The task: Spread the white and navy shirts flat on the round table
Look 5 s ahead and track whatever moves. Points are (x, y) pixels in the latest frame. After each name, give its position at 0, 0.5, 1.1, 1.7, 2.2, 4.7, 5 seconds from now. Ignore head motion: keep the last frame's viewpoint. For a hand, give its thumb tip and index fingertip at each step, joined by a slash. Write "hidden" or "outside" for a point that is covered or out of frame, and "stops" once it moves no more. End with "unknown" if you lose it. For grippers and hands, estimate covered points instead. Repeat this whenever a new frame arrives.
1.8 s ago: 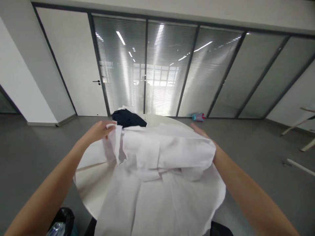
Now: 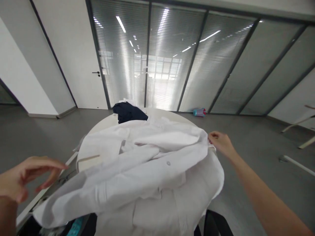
white long-sleeved button shirt: (145, 165) (158, 167) (154, 149) (151, 148) (151, 156) (152, 165) (152, 162)
right hand: (208, 134)/(209, 135) (180, 150)/(180, 151) (204, 129)/(208, 125) (154, 162)/(151, 161) (131, 170)/(115, 177) (171, 117)/(172, 116) (170, 127)/(170, 126)

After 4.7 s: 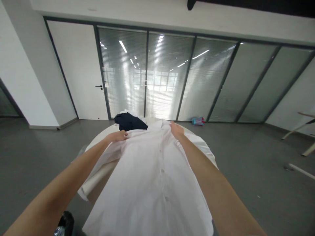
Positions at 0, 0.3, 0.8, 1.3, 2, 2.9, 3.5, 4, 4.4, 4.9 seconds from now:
white long-sleeved button shirt: (153, 174) (153, 171) (157, 164) (159, 165) (165, 177) (164, 178) (164, 178) (161, 177) (162, 174) (163, 170)
left hand: (129, 138)/(127, 138) (139, 136)/(137, 137) (148, 126)/(148, 125) (148, 129)/(149, 125) unknown
right hand: (170, 126)/(171, 125) (169, 136)/(169, 135) (169, 123)/(169, 123) (167, 128)/(171, 128) (213, 228)/(218, 233) (212, 212)/(215, 222) (223, 216)/(212, 214) (267, 141)/(270, 149) (234, 145)/(235, 148) (180, 141)/(180, 136)

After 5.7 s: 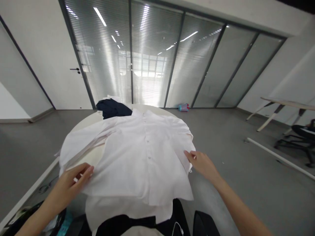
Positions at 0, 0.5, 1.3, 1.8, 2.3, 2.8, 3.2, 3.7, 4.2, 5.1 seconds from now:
white long-sleeved button shirt: (145, 156) (146, 156) (151, 164) (155, 168) (142, 163) (140, 162) (142, 158) (140, 158) (139, 150) (139, 146)
left hand: (95, 168)/(92, 174) (95, 200)/(89, 192) (81, 221)/(81, 187) outside/(97, 231) (78, 140)/(74, 141) (64, 155)/(62, 159) unknown
right hand: (184, 151)/(189, 162) (193, 179)/(188, 176) (213, 188)/(211, 187) unknown

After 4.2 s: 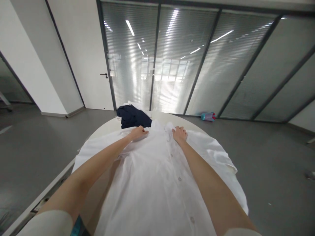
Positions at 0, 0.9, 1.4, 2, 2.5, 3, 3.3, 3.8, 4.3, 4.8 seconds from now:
white long-sleeved button shirt: (157, 174) (162, 164) outside stops
navy short-sleeved shirt: (133, 117) (136, 117) (136, 85) (159, 176) (163, 187) (166, 185) (169, 183) (165, 188) (170, 181) (171, 193)
right hand: (174, 129)/(176, 128) (174, 128)/(177, 125) (165, 124)/(167, 117) (176, 144)/(171, 138) (217, 186)/(208, 169) (236, 191)/(220, 168) (245, 180)/(227, 171) (205, 172)/(198, 168) unknown

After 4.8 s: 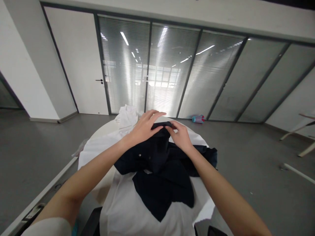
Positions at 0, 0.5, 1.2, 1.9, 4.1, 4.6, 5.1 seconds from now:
navy short-sleeved shirt: (161, 165) (164, 158) (171, 167) (169, 168) (156, 179) (156, 167) (153, 167)
left hand: (162, 127)/(165, 117) (141, 140)/(138, 139) (148, 148)/(147, 139) (162, 144)/(164, 141) (138, 139)/(136, 141) (150, 130)/(147, 132) (147, 131)/(143, 129)
right hand: (166, 126)/(165, 126) (194, 123)/(195, 121) (208, 147)/(205, 141) (172, 141)/(167, 129) (168, 135)/(171, 138) unknown

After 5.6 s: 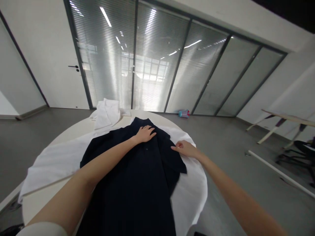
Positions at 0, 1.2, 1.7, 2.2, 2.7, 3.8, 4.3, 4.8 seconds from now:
navy short-sleeved shirt: (135, 174) (142, 167) (140, 170) (142, 170) (135, 174) (138, 230) (149, 228) (153, 213)
left hand: (154, 133)/(154, 130) (155, 123)/(155, 122) (166, 128)/(162, 127) (168, 126)/(167, 125) (173, 149)/(174, 147) outside outside outside
right hand: (171, 147)/(177, 150) (199, 140)/(198, 141) (192, 141)/(193, 144) (198, 134)/(197, 135) (192, 143)/(194, 147) (183, 222)/(175, 187) outside/(214, 224) outside

